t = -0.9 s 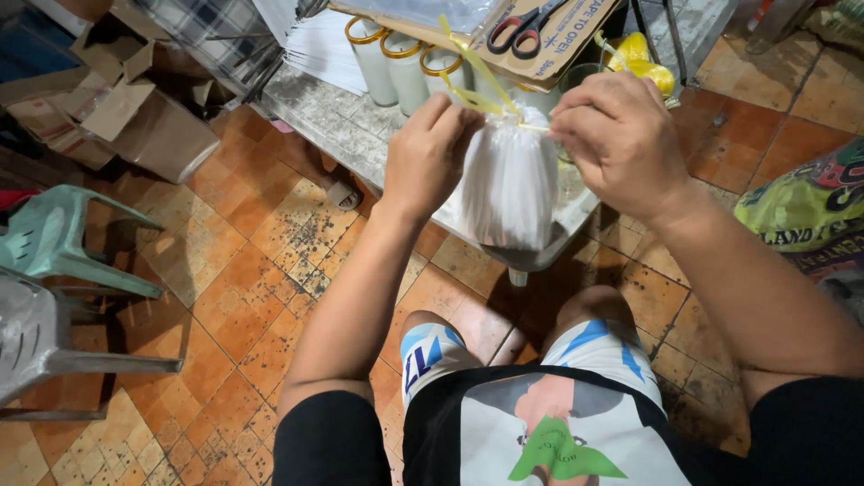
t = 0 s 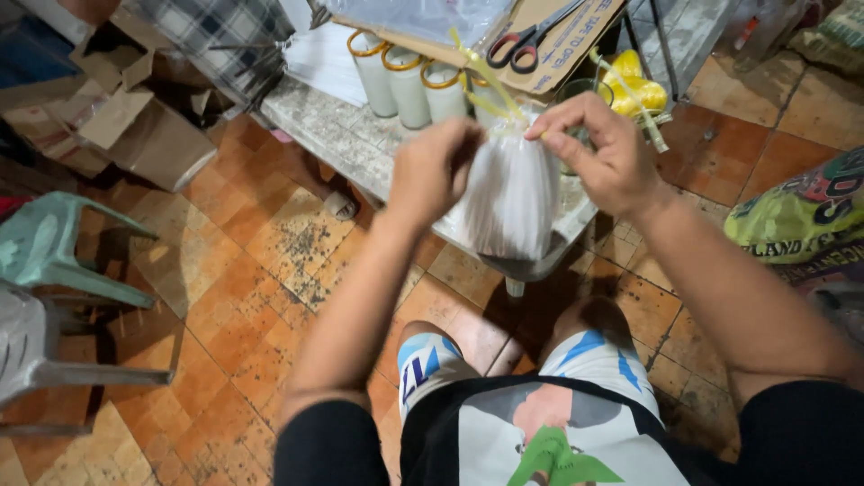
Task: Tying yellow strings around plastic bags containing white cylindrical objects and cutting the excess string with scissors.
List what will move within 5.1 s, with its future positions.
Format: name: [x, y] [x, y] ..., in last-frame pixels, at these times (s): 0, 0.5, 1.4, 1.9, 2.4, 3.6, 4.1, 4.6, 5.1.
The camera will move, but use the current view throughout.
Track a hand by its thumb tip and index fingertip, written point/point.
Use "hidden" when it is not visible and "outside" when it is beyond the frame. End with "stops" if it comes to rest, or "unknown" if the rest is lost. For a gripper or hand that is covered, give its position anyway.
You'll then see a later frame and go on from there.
scissors with red and black handles: [529, 40] [529, 40] [538, 35] [528, 17] [423, 257] [512, 185] [512, 182] [380, 172] [420, 170]
left hand: [474, 152]/[480, 142] [529, 178]/[531, 169] [520, 49]/[517, 53] [521, 39]/outside [450, 270]/[448, 253] [499, 232]/[508, 202] [500, 232]/[511, 200] [405, 177]/[388, 150] [429, 183]/[414, 175]
right hand: [547, 139]/[545, 139] [543, 163]/[542, 149] [550, 137]/[555, 136] [558, 149]/[555, 148] [561, 138]/[553, 140] [547, 142]/[552, 137] [543, 145]/[551, 140] [571, 156]/[569, 158] [573, 215]/[575, 214]

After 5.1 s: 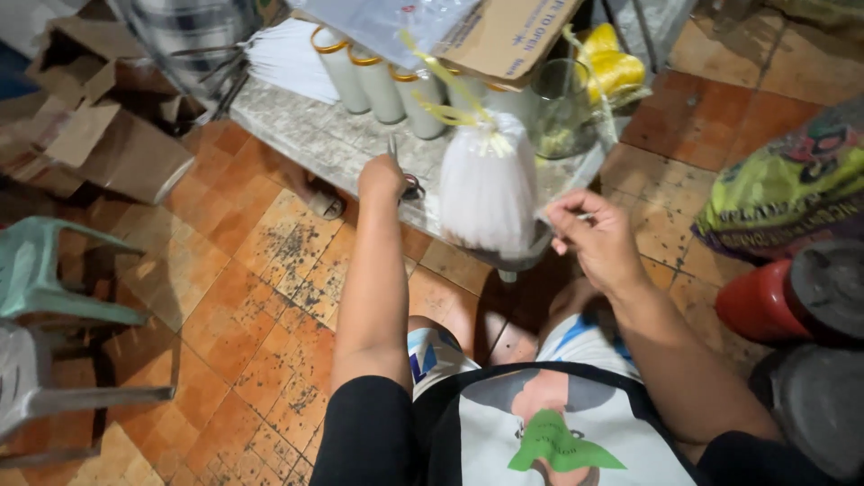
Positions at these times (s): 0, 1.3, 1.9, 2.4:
left hand: [409, 183]/[392, 175] [460, 227]/[430, 192] [445, 223]/[425, 191] [451, 210]/[446, 171]
right hand: [552, 211]/[554, 209] [578, 70]/[558, 72] [539, 66]/[539, 36] [482, 236]/[536, 169]

